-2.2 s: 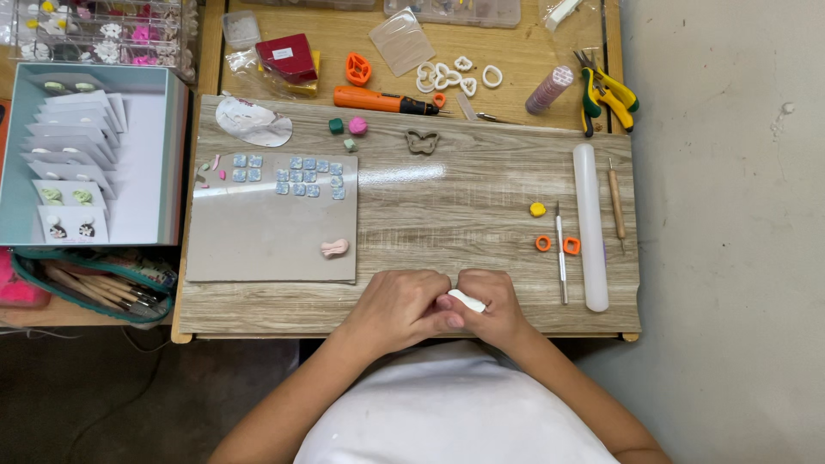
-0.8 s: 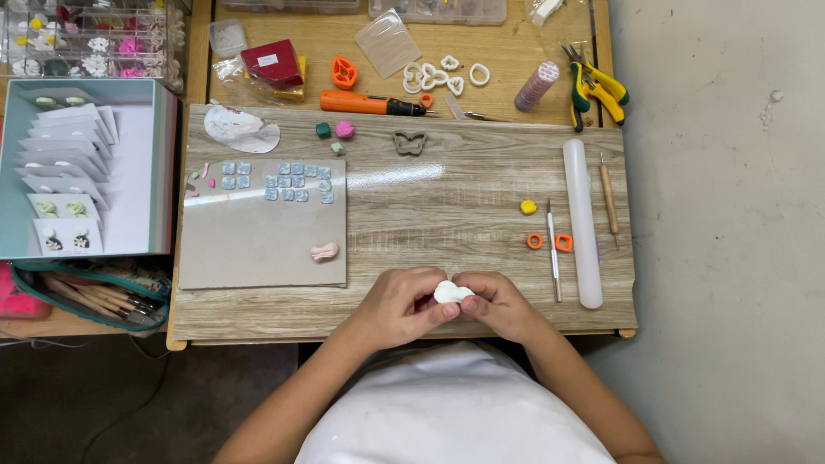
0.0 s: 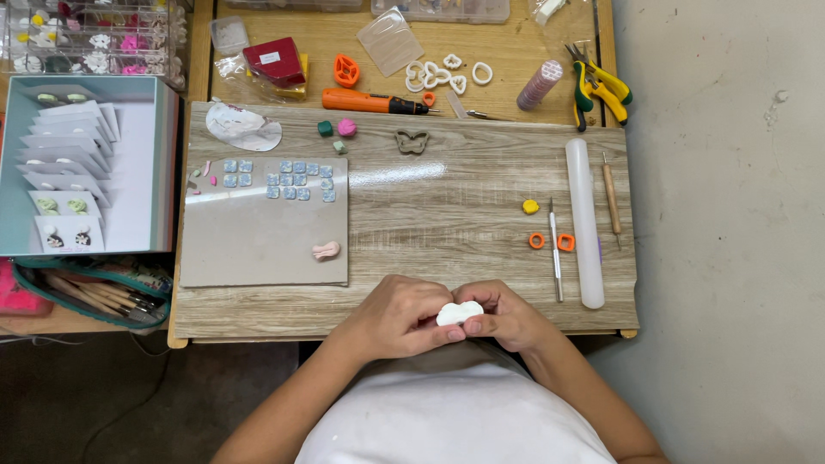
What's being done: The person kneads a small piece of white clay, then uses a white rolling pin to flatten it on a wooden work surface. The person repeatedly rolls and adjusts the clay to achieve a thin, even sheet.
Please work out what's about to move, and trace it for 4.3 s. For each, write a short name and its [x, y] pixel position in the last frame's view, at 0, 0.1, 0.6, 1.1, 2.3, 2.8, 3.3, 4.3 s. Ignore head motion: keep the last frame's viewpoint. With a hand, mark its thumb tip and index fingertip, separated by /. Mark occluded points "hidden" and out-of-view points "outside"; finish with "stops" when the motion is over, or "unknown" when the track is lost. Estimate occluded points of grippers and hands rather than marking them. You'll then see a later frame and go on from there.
piece of white clay: [459, 313] [460, 308] [460, 293] [462, 290] [484, 301] [487, 305] [475, 294] hidden
left hand: [467, 333]/[423, 329] [466, 328]/[423, 326] [466, 296]/[438, 332] [455, 279]/[434, 330] [481, 301]/[453, 325] [417, 315]/[421, 321] [399, 315]/[406, 306] [396, 288]/[397, 311]
right hand: [459, 323]/[462, 322] [464, 319]/[465, 317] [472, 284]/[490, 309] [470, 284]/[487, 308] [502, 250]/[467, 298] [473, 266]/[476, 311] [470, 250]/[468, 298] [459, 353]/[461, 286]

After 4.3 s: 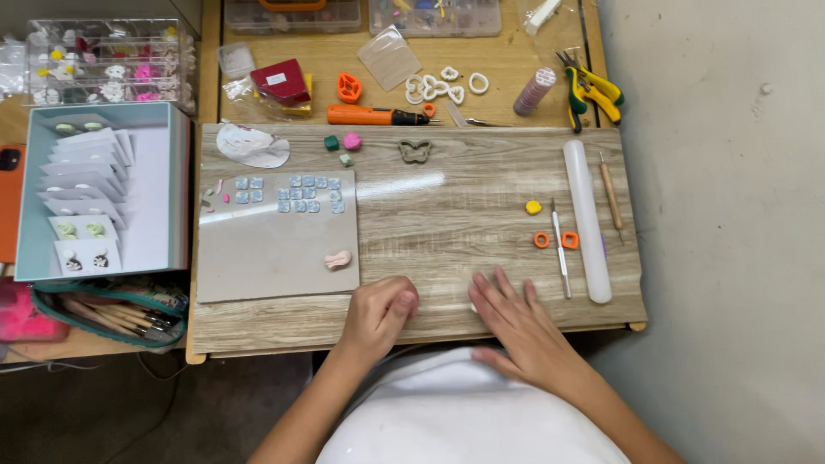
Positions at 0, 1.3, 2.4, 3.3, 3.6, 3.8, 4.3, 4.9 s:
piece of white clay: hidden hidden hidden [472, 275] [475, 286] [477, 292] [478, 285] [471, 279]
left hand: [408, 292]/[409, 316] [390, 289]/[407, 317] [407, 300]/[409, 318] [397, 293]/[410, 316] [391, 288]/[407, 314] [394, 289]/[409, 315] [397, 289]/[410, 314] [390, 294]/[406, 316]
right hand: [471, 355]/[469, 289] [412, 324]/[404, 246] [407, 338]/[395, 258] [442, 349]/[430, 279] [428, 345]/[419, 269] [465, 358]/[456, 288] [460, 359]/[450, 294] [447, 355]/[434, 284]

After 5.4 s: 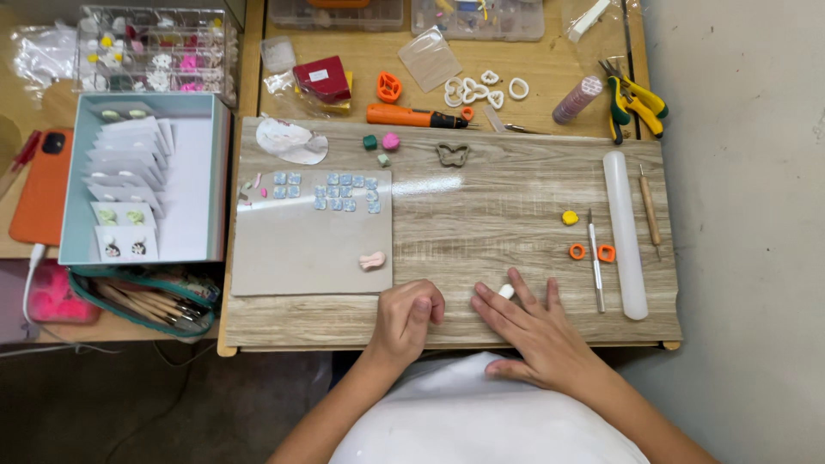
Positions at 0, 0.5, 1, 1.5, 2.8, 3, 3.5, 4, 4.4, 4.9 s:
piece of white clay: [505, 293] [495, 292] [496, 277] hidden [505, 302] [489, 293] [501, 298] [506, 302] [496, 293] [494, 287]
left hand: [422, 298]/[438, 321] [421, 298]/[437, 321] [423, 296]/[439, 319] [428, 300]/[441, 322] [436, 292]/[444, 320] stops
right hand: [484, 372]/[474, 300] [476, 375]/[464, 294] [460, 364]/[445, 287] [448, 355]/[444, 272] [492, 370]/[494, 289] [466, 349]/[466, 265] [483, 356]/[490, 273] [495, 362]/[508, 281] [479, 344]/[487, 264] [476, 334]/[485, 252]

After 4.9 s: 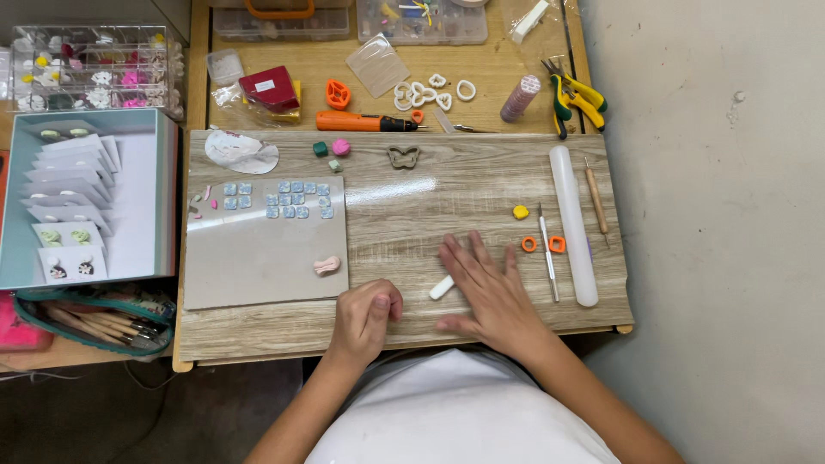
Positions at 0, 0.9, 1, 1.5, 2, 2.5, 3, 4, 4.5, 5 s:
piece of white clay: [447, 284] [457, 287] [448, 276] [448, 282] [455, 289] [455, 291] [453, 292] [431, 274] [444, 259] [440, 262]
left hand: [382, 291]/[396, 318] [385, 288]/[398, 317] [385, 288]/[398, 317] [383, 290]/[398, 317] [388, 291]/[398, 319] [384, 295]/[398, 317] [380, 292]/[395, 318] [367, 289]/[390, 317] [366, 293]/[392, 318] [364, 295]/[388, 320]
right hand: [432, 330]/[437, 250] [451, 343]/[459, 264] [437, 319]/[445, 243] [441, 333]/[447, 254] [448, 358]/[450, 275] [449, 366]/[448, 281] [446, 373]/[435, 292] [395, 349]/[386, 261] [393, 351]/[381, 263] [390, 359]/[377, 271]

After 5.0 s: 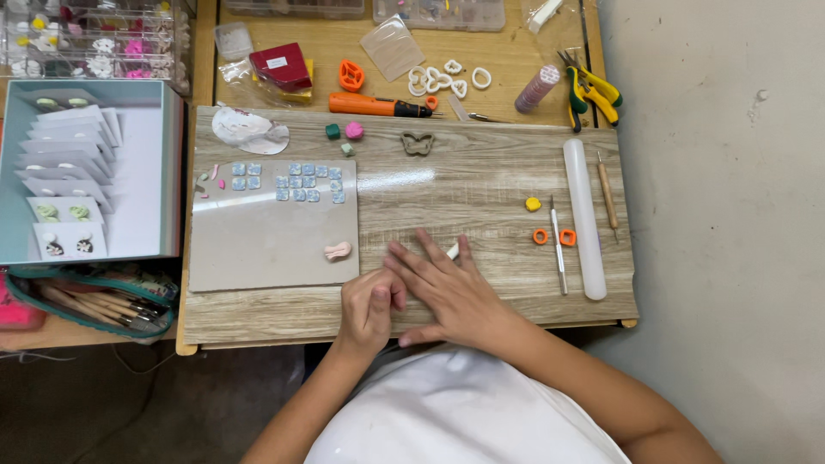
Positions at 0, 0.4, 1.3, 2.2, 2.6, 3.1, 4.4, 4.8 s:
piece of white clay: [451, 253] [453, 264] [449, 265] [465, 246] [466, 247] [481, 254] [473, 279] [474, 278]
left hand: [379, 283]/[400, 309] [379, 286]/[401, 310] [376, 276]/[401, 307] [446, 259]/[449, 244] [452, 254]/[455, 236] [473, 282]/[472, 237] [480, 301]/[459, 280] [476, 290]/[459, 287]
right hand: [399, 348]/[386, 259] [412, 372]/[397, 278] [413, 345]/[396, 289] [517, 252]/[506, 242] [474, 281]/[475, 229] [472, 282]/[478, 240] [474, 291]/[474, 293] [475, 292]/[478, 294]

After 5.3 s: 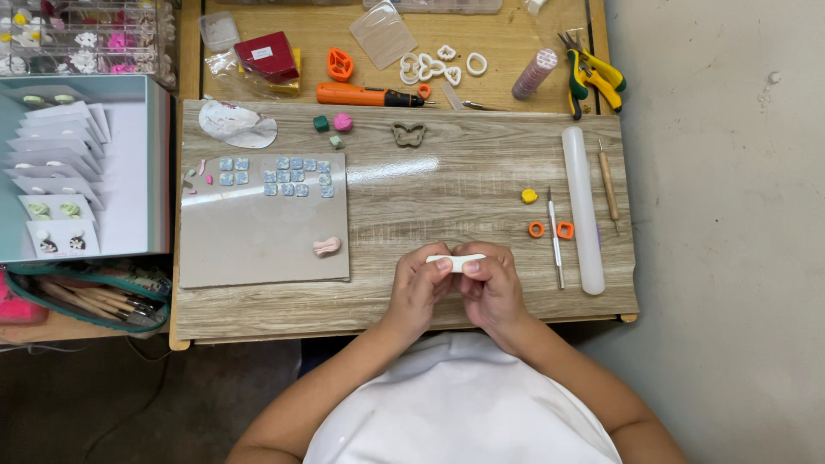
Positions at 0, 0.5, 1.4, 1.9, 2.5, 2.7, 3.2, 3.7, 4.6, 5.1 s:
piece of white clay: [456, 262] [456, 262] [482, 278] [453, 270] [459, 273] [460, 270] [455, 264] [465, 283] stops
left hand: [449, 256]/[450, 275] [443, 253]/[438, 269] [463, 277]/[448, 294] [435, 249]/[433, 274] [443, 257]/[422, 291] [448, 266]/[424, 295] [442, 262]/[420, 281] [445, 276]/[438, 293] [458, 290]/[437, 304] [467, 291]/[448, 298]
right hand: [465, 265]/[470, 283] [456, 272]/[463, 292] [473, 281]/[482, 291] [464, 309]/[450, 288] [477, 277]/[482, 291] [481, 271]/[488, 288] [469, 280]/[472, 296] [454, 308]/[463, 289] [456, 288]/[468, 305] [462, 287]/[469, 308]

